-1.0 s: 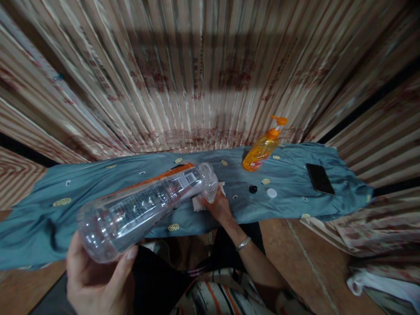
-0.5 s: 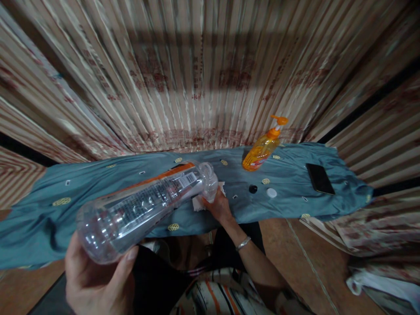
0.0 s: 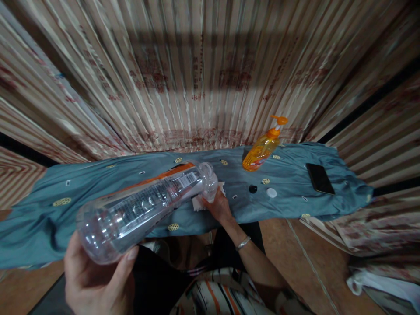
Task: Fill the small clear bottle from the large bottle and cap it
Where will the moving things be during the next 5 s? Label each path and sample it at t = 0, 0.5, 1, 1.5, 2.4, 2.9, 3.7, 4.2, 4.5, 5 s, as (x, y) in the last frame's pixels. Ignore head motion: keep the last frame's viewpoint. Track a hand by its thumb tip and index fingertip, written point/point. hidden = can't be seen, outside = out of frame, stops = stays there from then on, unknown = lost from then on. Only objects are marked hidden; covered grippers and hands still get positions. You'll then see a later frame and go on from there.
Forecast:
large clear bottle with orange label: (141, 211) (141, 211) (141, 211) (141, 211) (141, 211) (140, 211) (146, 212) (150, 213) (153, 212) (153, 212)

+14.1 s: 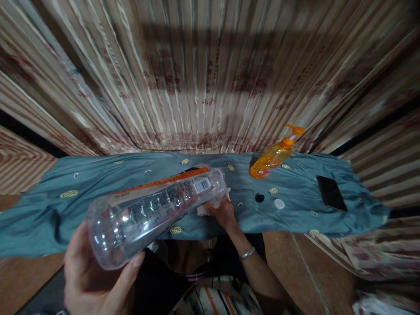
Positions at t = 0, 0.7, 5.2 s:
left hand: (146, 244)/(88, 220) (147, 241)/(88, 218) (144, 237)/(85, 208)

